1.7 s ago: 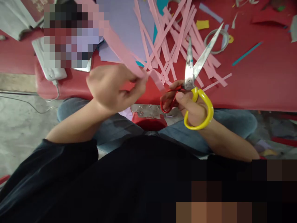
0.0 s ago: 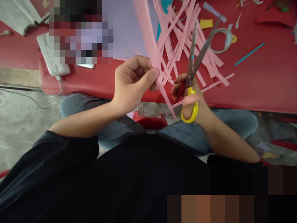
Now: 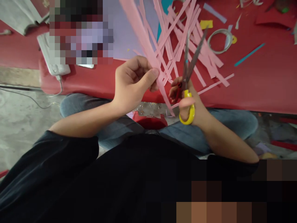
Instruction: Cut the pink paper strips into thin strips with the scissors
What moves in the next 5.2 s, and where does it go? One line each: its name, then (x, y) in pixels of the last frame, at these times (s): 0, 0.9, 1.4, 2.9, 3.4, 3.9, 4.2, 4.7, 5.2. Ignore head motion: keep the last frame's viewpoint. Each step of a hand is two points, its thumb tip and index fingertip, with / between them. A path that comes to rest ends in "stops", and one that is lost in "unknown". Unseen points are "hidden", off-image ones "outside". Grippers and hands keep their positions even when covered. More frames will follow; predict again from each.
scissors with yellow and red handles: (185, 88) (168, 99) stops
long pink paper strip: (149, 53) (155, 63) (155, 64) (153, 65) (152, 64) (157, 66) (158, 68) stops
left hand: (160, 69)/(152, 75) (164, 75)/(152, 83) (169, 77)/(152, 85) (160, 70)/(152, 82) (154, 67)/(149, 77) (159, 74)/(152, 82) (158, 74)/(153, 83) (158, 77)/(152, 85) (158, 75)/(151, 84)
right hand: (180, 103)/(172, 86) (162, 112)/(158, 102) (161, 111)/(157, 101) (161, 109)/(162, 105) (159, 124)/(160, 102) (158, 116)/(159, 103) (158, 111)/(159, 105) (157, 109)/(161, 106) (156, 110)/(162, 106)

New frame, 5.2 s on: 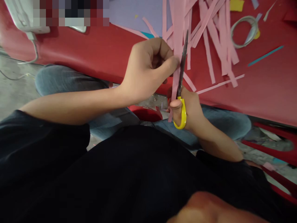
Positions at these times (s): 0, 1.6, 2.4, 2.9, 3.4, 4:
scissors with yellow and red handles: (180, 93) hidden (226, 78) (217, 80) (200, 88) (182, 96)
long pink paper strip: (178, 48) (179, 50) (189, 66) (184, 73) (181, 55) (180, 57)
left hand: (178, 56)/(167, 67) (182, 71)/(167, 78) (181, 93)/(170, 94) (181, 93)/(171, 94) (193, 72)/(169, 79) (193, 71)/(167, 79)

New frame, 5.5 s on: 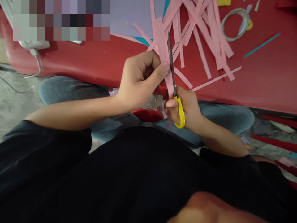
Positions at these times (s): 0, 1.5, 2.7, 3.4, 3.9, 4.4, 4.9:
scissors with yellow and red handles: (175, 93) (174, 96) (185, 82) (194, 79) (194, 81) (199, 78) (193, 78)
long pink paper strip: (164, 57) (166, 72) (166, 68) (155, 48) (147, 32) (140, 24) (153, 40)
left hand: (181, 68)/(156, 80) (178, 76)/(158, 90) (180, 75)/(158, 87) (151, 29)/(144, 49) (145, 3)/(133, 27) unknown
right hand: (162, 104)/(168, 102) (166, 109)/(160, 99) (171, 93)/(170, 92) (163, 95)/(177, 88) (163, 96)/(177, 87) (166, 93)/(180, 84) unknown

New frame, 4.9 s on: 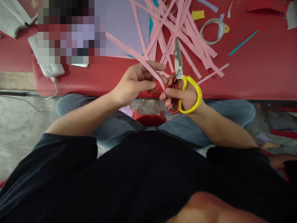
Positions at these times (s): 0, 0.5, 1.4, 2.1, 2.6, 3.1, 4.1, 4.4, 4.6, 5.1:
scissors with yellow and red handles: (178, 81) (174, 81) (163, 97) (171, 98) (166, 103) stops
long pink paper strip: (138, 58) (139, 62) (133, 74) (143, 72) (148, 66) (149, 69) stops
left hand: (160, 86)/(164, 69) (160, 71)/(152, 83) (145, 87)/(143, 93) (146, 77)/(145, 84) (153, 71)/(146, 79) (157, 70)/(144, 80) (150, 73)/(147, 82) (151, 74)/(145, 82) (153, 72)/(145, 82) (159, 70)/(147, 81)

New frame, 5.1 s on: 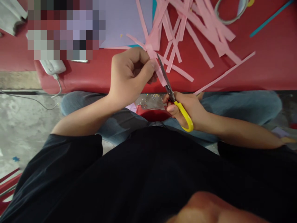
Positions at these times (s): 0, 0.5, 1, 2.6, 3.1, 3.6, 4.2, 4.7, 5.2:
scissors with yellow and red handles: (173, 98) (173, 99) (183, 83) (176, 94) (174, 97) stops
long pink paper strip: (154, 60) (154, 61) (154, 63) (158, 65) (160, 70) (160, 71) (159, 71) (158, 70) (153, 71)
left hand: (165, 60)/(151, 74) (162, 57)/(151, 74) (162, 60)/(150, 76) (166, 66)/(156, 75) (171, 71)/(160, 82) (172, 72)/(161, 85) (172, 75)/(160, 83) (170, 74)/(157, 83) (158, 65)/(152, 82)
right hand: (163, 108)/(164, 104) (162, 108)/(165, 105) (163, 104)/(170, 93) (175, 118)/(160, 93) (171, 117)/(160, 96) (171, 117)/(163, 99) (166, 110)/(163, 99) (164, 107)/(168, 103) (163, 111)/(169, 104)

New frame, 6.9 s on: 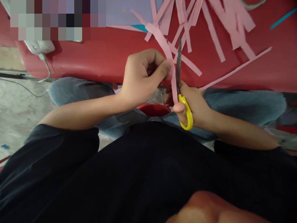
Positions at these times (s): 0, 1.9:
left hand: (175, 62)/(168, 75) (182, 63)/(164, 77)

